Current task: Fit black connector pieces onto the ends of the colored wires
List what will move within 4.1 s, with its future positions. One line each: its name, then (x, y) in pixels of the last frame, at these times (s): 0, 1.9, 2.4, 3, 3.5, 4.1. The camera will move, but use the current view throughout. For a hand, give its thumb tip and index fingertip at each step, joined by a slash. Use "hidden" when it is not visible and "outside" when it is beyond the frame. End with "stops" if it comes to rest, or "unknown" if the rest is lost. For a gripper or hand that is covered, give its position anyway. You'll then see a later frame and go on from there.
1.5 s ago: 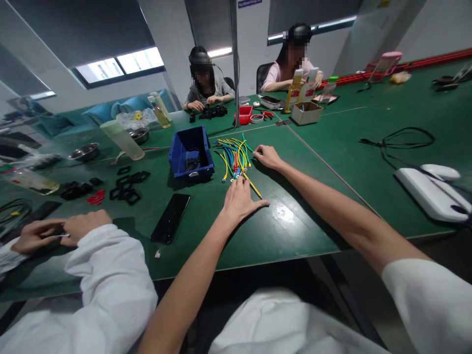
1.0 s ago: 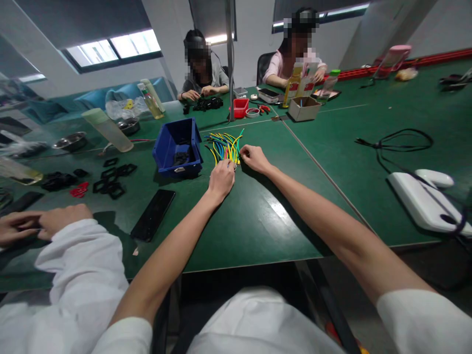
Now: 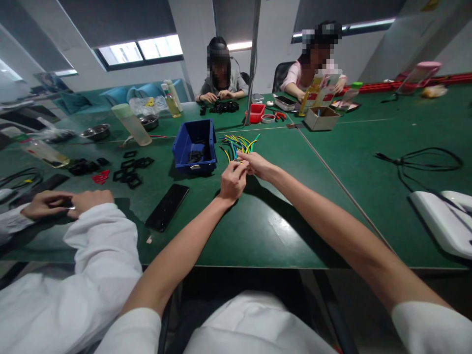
yellow-green wire with ring terminal: (244, 157) (273, 139) (261, 142) (269, 159) (269, 155) (272, 156)
black connector sleeve: hidden hidden hidden hidden (194, 142) (203, 152)
left hand: (245, 170)/(249, 164) (197, 139)/(197, 141) (201, 158)/(200, 155) (197, 149)/(198, 147) (197, 142)/(195, 140) (204, 155)/(203, 148)
right hand: (235, 154)/(239, 163) (269, 147)/(265, 150) (262, 148)/(262, 152) (265, 163)/(268, 169) stops

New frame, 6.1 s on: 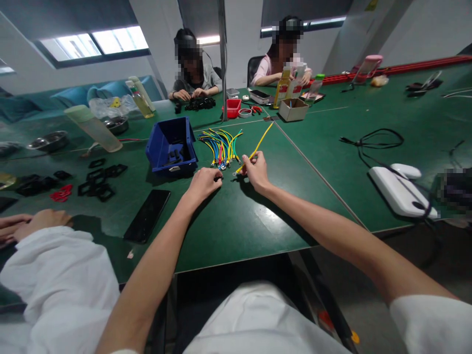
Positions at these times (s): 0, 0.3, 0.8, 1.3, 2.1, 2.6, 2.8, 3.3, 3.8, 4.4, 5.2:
yellow-green wire with ring terminal: (255, 149) (259, 149) (260, 151) (262, 151) (260, 150) (260, 149) (261, 151) (266, 149) (265, 152) (269, 154) (267, 155)
black connector sleeve: (220, 178) (218, 176) (217, 177) (220, 179) (220, 180) (224, 178) (226, 178) (229, 174) (226, 173) (229, 172) (231, 171)
left hand: (220, 180)/(223, 178) (217, 179)/(220, 176) (219, 182)/(221, 177) (220, 182)/(222, 178) (219, 183)/(222, 180) (223, 180)/(226, 178) (226, 179)/(229, 175) (228, 177)/(228, 172) stops

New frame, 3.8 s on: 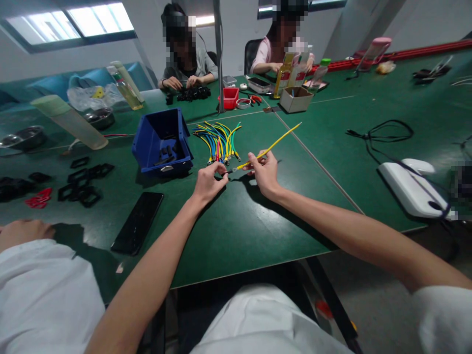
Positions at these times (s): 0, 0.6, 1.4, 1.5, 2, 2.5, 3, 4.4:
black connector sleeve: (226, 173) (228, 171) (231, 171) (230, 169) (235, 172) stops
right hand: (250, 154)/(258, 157) (252, 155)/(261, 158) (252, 155)/(261, 158) (252, 155)/(260, 158) (248, 156)/(258, 158) (244, 160)/(256, 160) stops

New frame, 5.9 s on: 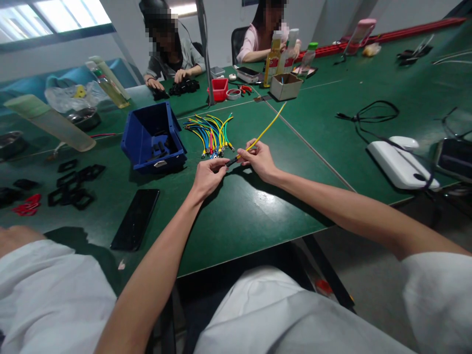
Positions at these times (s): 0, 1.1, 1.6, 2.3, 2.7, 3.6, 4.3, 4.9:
yellow-green wire with ring terminal: (263, 134) (262, 133) (262, 130) (248, 120) (249, 121) (241, 122) (248, 115) (256, 101)
black connector sleeve: (232, 161) (232, 162) (232, 161) (228, 157) (233, 156) (232, 157) (241, 155) (257, 140)
left hand: (228, 168)/(231, 161) (230, 169)/(234, 162) (231, 170)/(234, 163) (230, 162)/(228, 159) (232, 166)/(231, 158) (234, 166)/(233, 159) (218, 165)/(224, 161) (230, 154)/(228, 136)
right hand: (237, 150)/(248, 148) (235, 151)/(246, 149) (235, 151)/(246, 148) (230, 157)/(230, 153) (235, 154)/(233, 147) (232, 157)/(231, 144) (243, 149)/(240, 135) (258, 139)/(254, 125)

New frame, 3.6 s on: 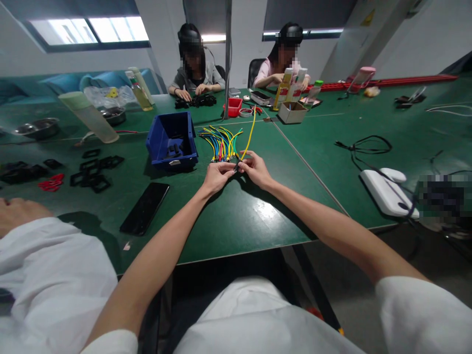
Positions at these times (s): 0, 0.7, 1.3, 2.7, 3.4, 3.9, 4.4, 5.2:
yellow-green wire with ring terminal: (250, 138) (256, 132) (266, 123) (268, 130) (271, 137) (276, 138) stops
black connector sleeve: (238, 165) (246, 165) (262, 155) (273, 150) hidden hidden hidden hidden
left hand: (239, 173)/(239, 168) (225, 171)/(231, 168) (237, 163)/(237, 148) (240, 157)/(239, 151) (238, 154)/(237, 150) (239, 156)/(237, 150) (231, 155)/(232, 156) (182, 157)/(180, 159)
right hand: (238, 165)/(239, 155) (248, 160)/(247, 148) (262, 154)/(261, 141) (273, 150)/(270, 144) (277, 150)/(280, 146) (286, 150)/(282, 147) (286, 153)/(285, 149) (288, 147)/(282, 150)

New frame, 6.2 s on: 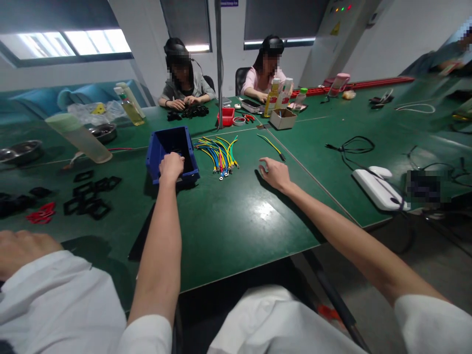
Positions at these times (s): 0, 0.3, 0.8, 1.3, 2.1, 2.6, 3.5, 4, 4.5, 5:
blue wire with ring terminal: hidden hidden hidden hidden (220, 145) (218, 141) (245, 157) (250, 155) (257, 157) (256, 159)
right hand: (261, 167)/(260, 161) (242, 168)/(241, 169) (215, 155)/(217, 155) (211, 161)/(215, 159) (225, 150)/(231, 157) (220, 145)/(222, 151) (243, 165)/(245, 169) (243, 166)/(246, 169) stops

